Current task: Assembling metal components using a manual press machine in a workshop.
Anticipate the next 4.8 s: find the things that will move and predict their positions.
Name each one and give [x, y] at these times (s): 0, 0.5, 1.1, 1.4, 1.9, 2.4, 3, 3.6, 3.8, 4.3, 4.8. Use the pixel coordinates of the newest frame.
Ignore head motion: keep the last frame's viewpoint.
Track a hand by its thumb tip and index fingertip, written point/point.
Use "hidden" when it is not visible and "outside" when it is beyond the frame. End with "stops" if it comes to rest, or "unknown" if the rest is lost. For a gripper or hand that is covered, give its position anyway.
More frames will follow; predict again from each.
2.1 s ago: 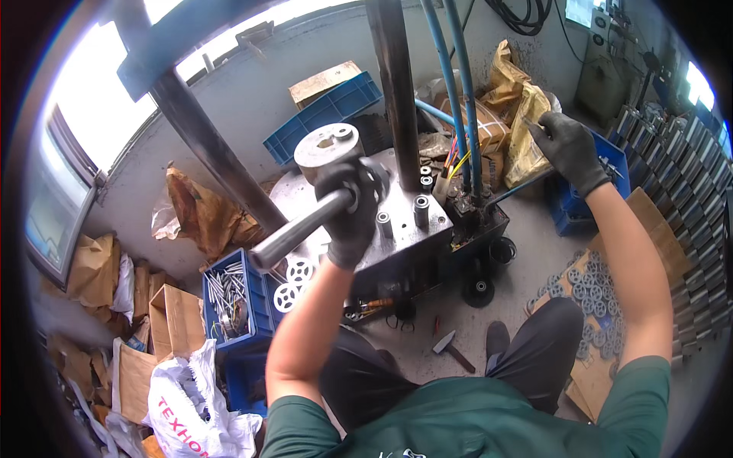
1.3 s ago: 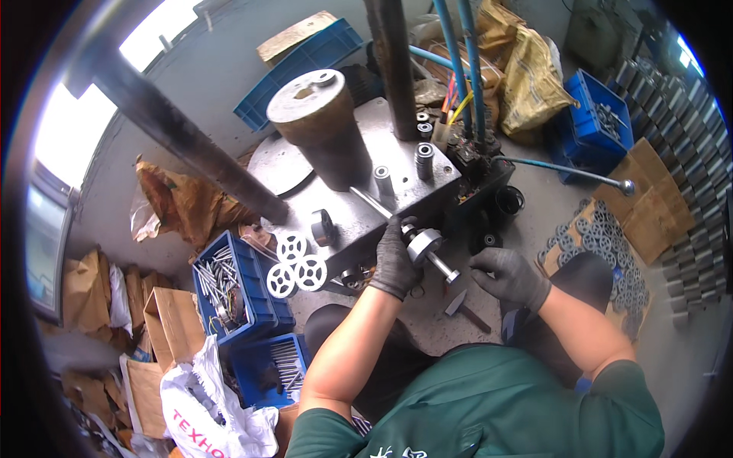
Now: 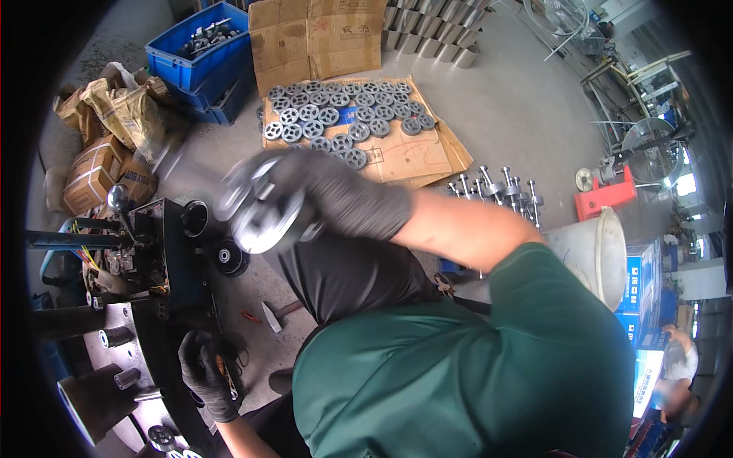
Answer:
steel shaft assembly with wheel and bearings: [261, 208] [520, 183] [520, 241] [518, 237] hidden hidden hidden hidden hidden hidden hidden
stepped steel shaft: hidden hidden hidden hidden hidden hidden hidden hidden hidden [345, 442] [157, 443]
left hand: [204, 348]/[193, 334] [237, 346]/[230, 331] [246, 352]/[235, 333] [248, 356]/[235, 335] [216, 374]/[202, 362] outside [369, 381]/[367, 379] [365, 403]/[363, 406] [364, 403]/[361, 405] [337, 453]/[334, 456] [154, 446]/[134, 445]
right hand: [268, 172]/[244, 193] [517, 177]/[518, 187] [515, 248]/[520, 253] [515, 242]/[520, 252] [305, 169]/[292, 159] [131, 295]/[123, 298] [169, 241]/[170, 240] [186, 214]/[186, 213] [187, 218]/[187, 216] [145, 301]/[137, 300] [170, 423]/[146, 419]

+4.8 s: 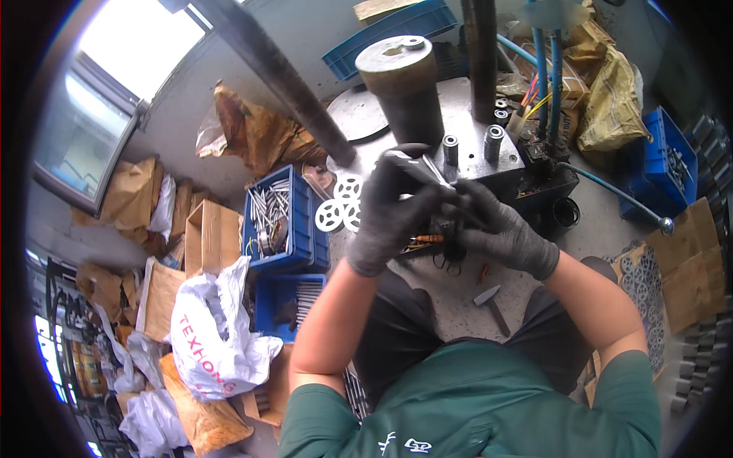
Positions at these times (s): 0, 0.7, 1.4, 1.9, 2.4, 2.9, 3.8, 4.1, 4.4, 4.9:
stepped steel shaft: [435, 192] [526, 177] [525, 184] [543, 197] [538, 230] [547, 235] [536, 232] [531, 238] [525, 239] [526, 242]
spoked metal wheel: [383, 177] [382, 178] [430, 218] [485, 248] [490, 251] [498, 253] [509, 273] [515, 276] [514, 286] [510, 281]
left hand: [438, 189]/[425, 153] [387, 180]/[376, 162] [434, 227]/[445, 209] [482, 230]/[486, 230] [493, 234]/[492, 223] [493, 224]/[497, 221] [506, 275]/[521, 245] [509, 274]/[522, 247] [512, 290]/[533, 264] [518, 271]/[528, 254]
right hand: [467, 221]/[462, 185] [523, 198]/[514, 196] [520, 199]/[509, 201] [518, 211]/[515, 203] [506, 243]/[510, 232] [508, 239]/[500, 222] [516, 235]/[502, 245] [515, 239]/[496, 256] [493, 306]/[496, 266] [494, 285]/[490, 258]

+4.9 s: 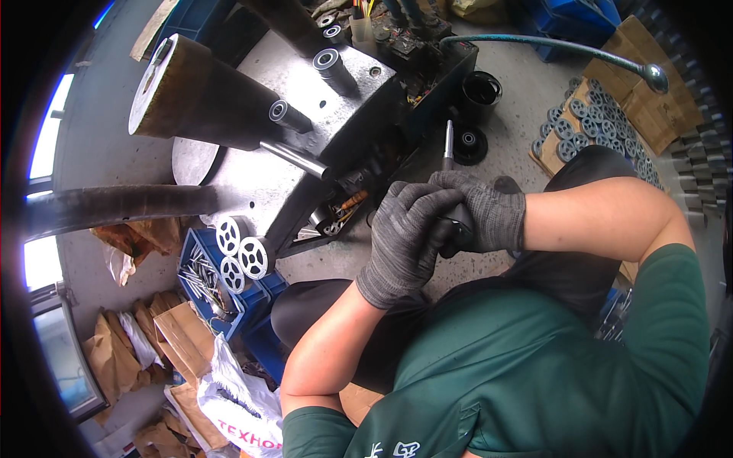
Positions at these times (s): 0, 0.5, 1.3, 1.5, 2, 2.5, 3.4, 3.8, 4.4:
stepped steel shaft: [448, 167] [447, 169] [446, 169] [446, 168] [454, 158] [454, 150] [451, 153] [447, 156] [440, 128]
spoked metal wheel: [455, 227] [453, 228] [451, 227] [450, 226] [447, 217] [451, 221] [445, 214] [439, 217] [426, 200]
left hand: [456, 223]/[458, 192] [455, 226]/[453, 193] [448, 217]/[448, 198] [444, 209]/[447, 195] [455, 231]/[454, 192] [460, 239]/[461, 197] [445, 223]/[438, 180] [441, 226]/[434, 187] [393, 178]/[405, 156]
right hand: [436, 249]/[416, 210] [430, 176]/[418, 193] [425, 180]/[413, 193] [416, 204]/[412, 204] [429, 174]/[420, 189] [430, 179]/[420, 192] [426, 175]/[417, 193] [423, 172]/[412, 192] [410, 155]/[405, 167]

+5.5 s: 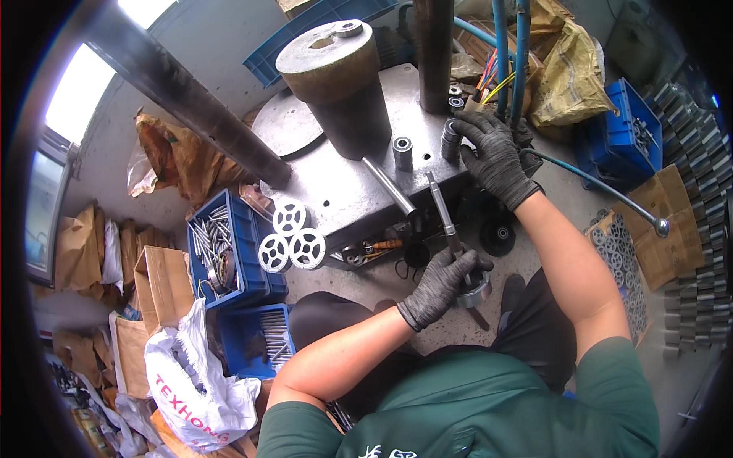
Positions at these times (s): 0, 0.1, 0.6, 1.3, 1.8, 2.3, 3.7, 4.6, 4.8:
steel sleeve tube: [388, 185] [388, 185] [388, 185] [388, 185] [387, 184] [336, 187] outside outside outside
stepped steel shaft: [450, 231] [454, 233] [463, 241] [436, 253] [425, 245] [397, 239] [291, 23] [316, 21] [320, 21]
spoked metal wheel: [473, 290] [473, 292] [473, 299] [469, 312] [454, 283] [424, 255] [311, 42] [327, 38] [331, 35]
small ball bearing: [454, 126] [454, 128] [459, 179] [439, 253] [419, 229] [384, 225] [288, 9] hidden hidden
blue press lever with ball knob: [596, 182] [596, 182] [596, 182] [596, 182] [596, 182] [596, 182] [596, 182] [572, 197] [575, 197]
left hand: [474, 252]/[479, 264] [475, 253]/[478, 263] [480, 260]/[487, 272] [464, 275]/[479, 280] [441, 247]/[453, 258] [415, 236]/[416, 230] [315, 11]/[311, 12] outside outside
right hand: [467, 147]/[458, 126] [466, 145]/[458, 126] [469, 185]/[462, 170] [477, 278]/[468, 260] [490, 273]/[487, 255] [484, 259]/[475, 229] [531, 262]/[520, 232] [597, 274]/[596, 259] [600, 268]/[601, 257]

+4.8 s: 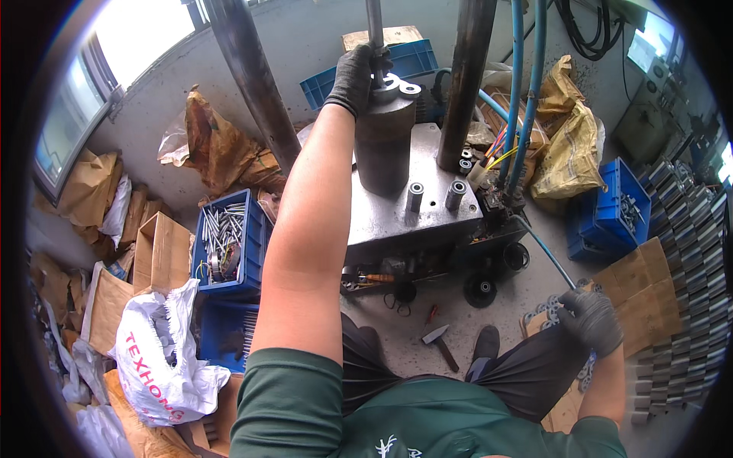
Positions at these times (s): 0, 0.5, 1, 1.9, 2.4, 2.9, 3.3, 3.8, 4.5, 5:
steel sleeve tube: [374, 23] [375, 13] [369, 7] [364, 8] [369, 17] [373, 21] [370, 23] [371, 25] [367, 19] [364, 18]
blue press lever with ball knob: [549, 253] [550, 249] [549, 248] [550, 244] [561, 232] [557, 228] [548, 247] [550, 248] [559, 208] [549, 253]
left hand: [370, 41]/[386, 53] [389, 48]/[379, 44] [386, 44]/[379, 51] [381, 45]/[375, 52] [386, 65]/[369, 44] [389, 64]/[372, 45] [386, 64]/[371, 45] [388, 64]/[375, 51] [387, 60]/[375, 53] [366, 51]/[376, 55]
right hand: [562, 311]/[565, 303] [569, 300]/[571, 292] [570, 302]/[571, 293] [577, 294]/[573, 280] [603, 231]/[601, 218] [594, 239]/[590, 222] [573, 303]/[568, 287] [575, 304]/[570, 297] [600, 170]/[603, 154] [567, 310]/[568, 304]

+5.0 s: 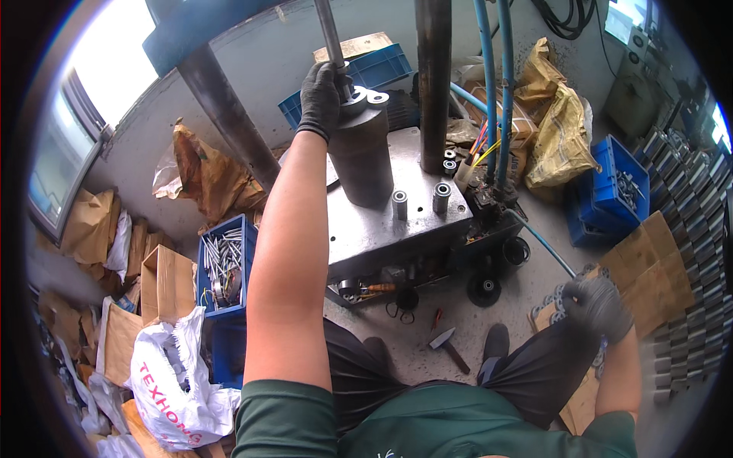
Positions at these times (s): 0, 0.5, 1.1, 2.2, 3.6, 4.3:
blue press lever with ball knob: [545, 245] [547, 244] [544, 235] [547, 240] [551, 171] [553, 169]
left hand: [332, 65]/[343, 67] [331, 67]/[342, 64] [331, 74]/[345, 68] [332, 78]/[348, 72] [316, 73]/[326, 69] [367, 145]/[357, 130]
right hand: [569, 303]/[570, 296] [569, 298]/[573, 294] [577, 280]/[572, 265] [575, 287]/[571, 273] [570, 84]/[576, 86] [575, 91]/[579, 91]

